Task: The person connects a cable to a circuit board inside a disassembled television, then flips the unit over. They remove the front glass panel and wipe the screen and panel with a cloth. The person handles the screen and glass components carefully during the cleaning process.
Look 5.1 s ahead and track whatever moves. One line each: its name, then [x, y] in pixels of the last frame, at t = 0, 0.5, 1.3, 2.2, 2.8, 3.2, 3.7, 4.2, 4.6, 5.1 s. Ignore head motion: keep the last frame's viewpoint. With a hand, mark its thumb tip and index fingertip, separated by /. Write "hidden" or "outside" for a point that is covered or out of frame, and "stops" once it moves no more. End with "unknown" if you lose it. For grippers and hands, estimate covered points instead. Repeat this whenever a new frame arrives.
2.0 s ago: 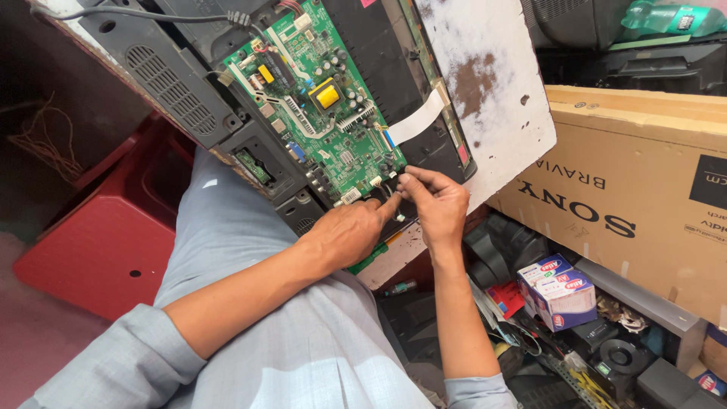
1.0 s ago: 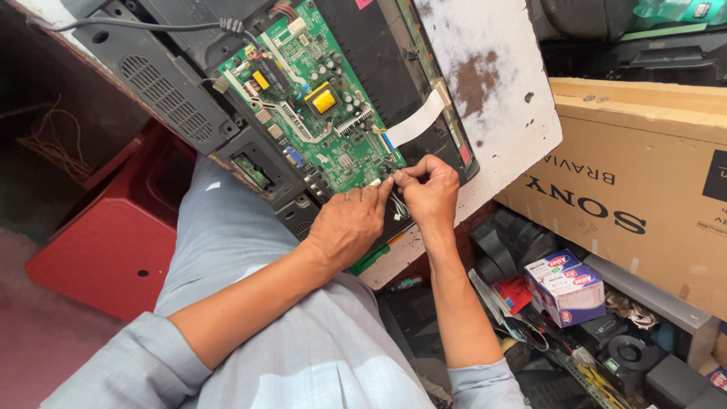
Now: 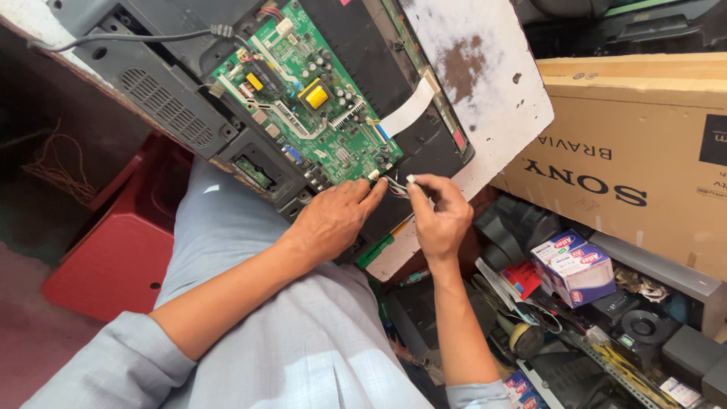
black flat-screen television: [281, 80] [281, 80] [281, 80] [281, 80] [281, 80] [281, 80] [281, 80] [281, 80] [303, 70] [310, 80]
green and yellow screwdriver: [383, 243] [383, 243] [383, 243] [383, 243] [383, 243] [383, 243] [405, 220] [388, 233] [384, 252] [380, 235]
thin cable with white connector: [401, 187] [397, 175] [395, 170] stops
left hand: [355, 215]/[383, 179] [355, 215]/[383, 182] [361, 213]/[384, 181] [285, 185]/[264, 200] [186, 180]/[179, 166] [76, 170]/[57, 142] [76, 116]/[60, 60] [119, 70]/[106, 10] [153, 60]/[123, 10] [161, 53]/[105, 19]
right hand: [413, 184]/[418, 175] [399, 174]/[401, 171] [396, 167]/[397, 168] [440, 231]/[442, 222] [429, 225]/[427, 218] [406, 221]/[416, 215] [397, 232]/[410, 225] [377, 236]/[392, 233] [372, 245]/[374, 242] [370, 236]/[366, 234]

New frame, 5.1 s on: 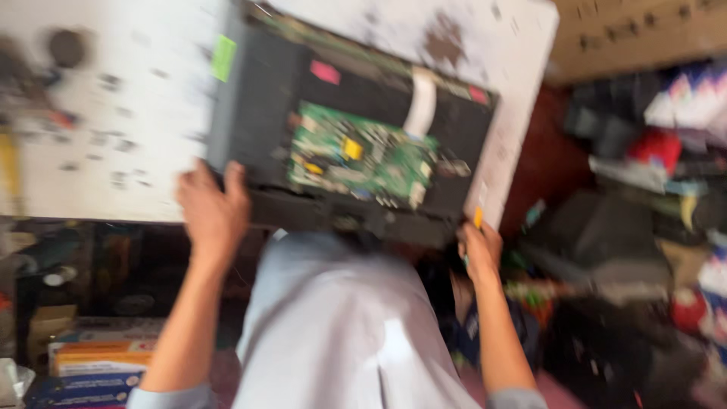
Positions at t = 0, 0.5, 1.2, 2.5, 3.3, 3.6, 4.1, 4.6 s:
black flat-screen television: [346, 131] [332, 123] [334, 139] [358, 159] [213, 230] outside [557, 245] [452, 118]
black television front frame: hidden hidden hidden hidden hidden hidden [406, 289] [370, 187]
green and yellow screwdriver: [477, 220] [486, 220] [480, 213] [496, 227] [385, 259] [343, 264] outside [654, 198]
left hand: [235, 167]/[194, 162] [197, 166]/[162, 180] [209, 173]/[168, 189] [207, 202]/[215, 213] [138, 357]/[122, 323] outside [706, 356]/[652, 343] [564, 207]/[554, 208]
right hand: [467, 225]/[462, 224] [462, 222]/[458, 208] [456, 222]/[451, 201] [476, 225]/[474, 217] [363, 237]/[360, 245] [318, 244]/[313, 243] [669, 253]/[652, 233] [592, 169]/[582, 187]

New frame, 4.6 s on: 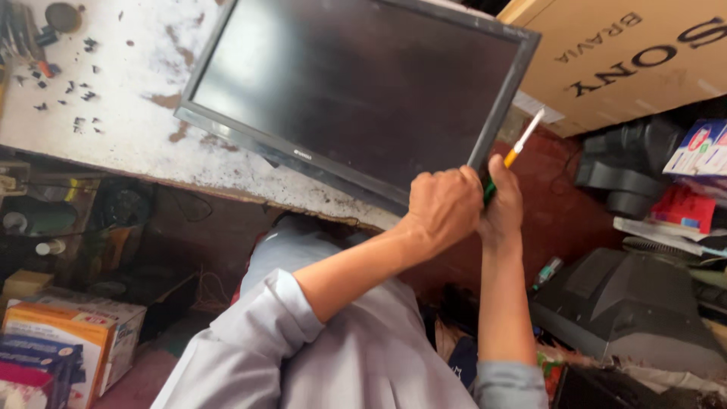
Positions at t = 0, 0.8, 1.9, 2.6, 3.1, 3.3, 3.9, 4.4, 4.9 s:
black flat-screen television: [358, 85] [335, 99] [331, 97] [338, 103] [351, 102] [339, 104] [331, 120] [343, 114] [313, 123]
black television front frame: [303, 156] [340, 163] [333, 161] [348, 179] [345, 194] [347, 191] [337, 194] [343, 192] [306, 203]
green and yellow screwdriver: [509, 160] [500, 135] [497, 129] [493, 164] [495, 178] [492, 168] [488, 150] [495, 175] [465, 185]
left hand: [470, 192]/[462, 193] [336, 218]/[321, 185] [347, 195]/[345, 202] [221, 175]/[194, 194] [192, 132]/[203, 130] [146, 174]/[184, 153] [253, 222]/[255, 200] [213, 210]/[206, 196] [214, 185]/[197, 185]
right hand: [498, 163]/[490, 180] [492, 135]/[472, 135] [480, 124]/[471, 128] [472, 167]/[468, 166] [477, 176]/[470, 173] [471, 170]/[467, 174] [462, 153]/[460, 157] [471, 175]/[466, 176] [445, 181]/[441, 191]

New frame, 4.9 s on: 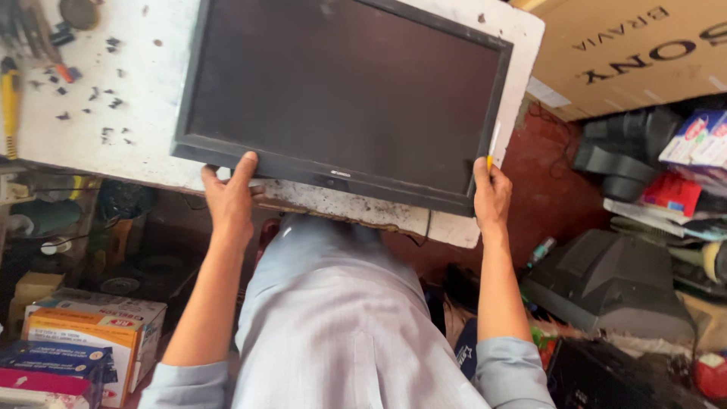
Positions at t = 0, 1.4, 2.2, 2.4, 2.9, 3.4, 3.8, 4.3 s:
black flat-screen television: [344, 91] [344, 71] stops
black television front frame: [338, 176] [333, 161] [348, 166] [328, 166] [313, 181] [311, 180] [306, 174] [296, 158]
green and yellow screwdriver: [490, 164] [461, 212] [472, 209] [460, 211] [452, 168] stops
left hand: [248, 153]/[225, 152] [302, 171]/[317, 139] [310, 179]/[328, 145] [289, 180]/[306, 143] [264, 179]/[277, 159] [267, 175]/[270, 164] [265, 175]/[265, 161] [273, 255]/[254, 220]
right hand: [479, 160]/[472, 169] [447, 206]/[443, 175] [438, 205]/[451, 177] [428, 208]/[437, 179] [400, 203]/[404, 183] [389, 201]/[391, 188] [383, 194]/[386, 174] [369, 209]/[380, 170]

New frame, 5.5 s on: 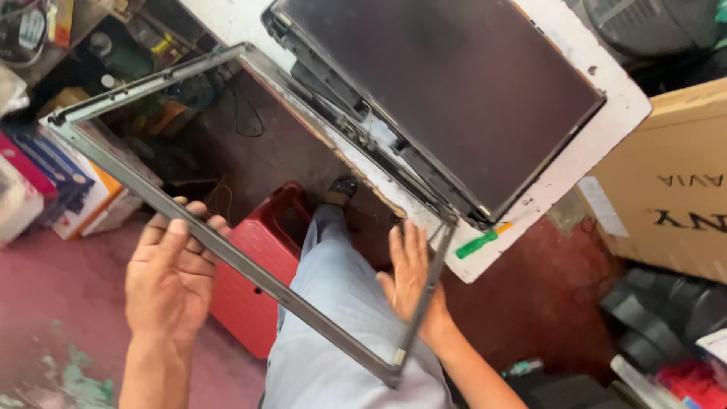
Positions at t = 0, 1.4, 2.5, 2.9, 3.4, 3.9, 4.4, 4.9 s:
black television front frame: [354, 134] [340, 178] stops
crumpled beige cloth: hidden [713, 17] [713, 17] outside outside outside outside outside
left hand: [177, 226]/[180, 209] [343, 345]/[330, 346] [666, 188]/[645, 162] [723, 126]/[688, 105] outside outside outside outside
right hand: [383, 279]/[401, 236] [723, 308]/[713, 299] [682, 60]/[680, 53] outside outside outside outside outside

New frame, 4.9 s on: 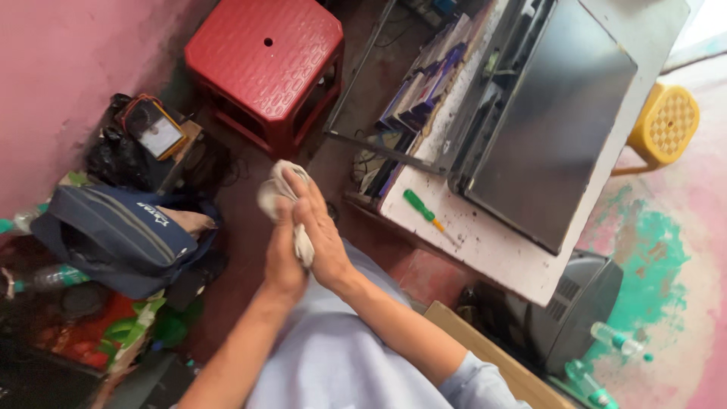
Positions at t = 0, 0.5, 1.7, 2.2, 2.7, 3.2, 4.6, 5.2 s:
black television front frame: [483, 82] [483, 82] [492, 66] [514, 40] [474, 84] [467, 87] [497, 57] [497, 57]
green and yellow screwdriver: [429, 217] [429, 217] [429, 217] [429, 217] [429, 217] [410, 188] [456, 162] [456, 162]
crumpled beige cloth: [286, 204] [335, 162] [538, 146] [543, 145] [539, 158] [539, 158] [536, 147] [582, 11]
left hand: [279, 213]/[300, 189] [319, 99]/[320, 102] [368, 42]/[367, 48] [378, 4]/[377, 9] [367, 44]/[365, 46] [364, 58]/[357, 56] [501, 105]/[497, 91] [482, 112]/[486, 95]
right hand: [296, 211]/[287, 181] [351, 136]/[345, 145] [545, 137]/[554, 148] [530, 151]/[551, 145] [420, 173]/[430, 169] [413, 178]/[424, 169] [538, 149]/[546, 140] [568, 2]/outside

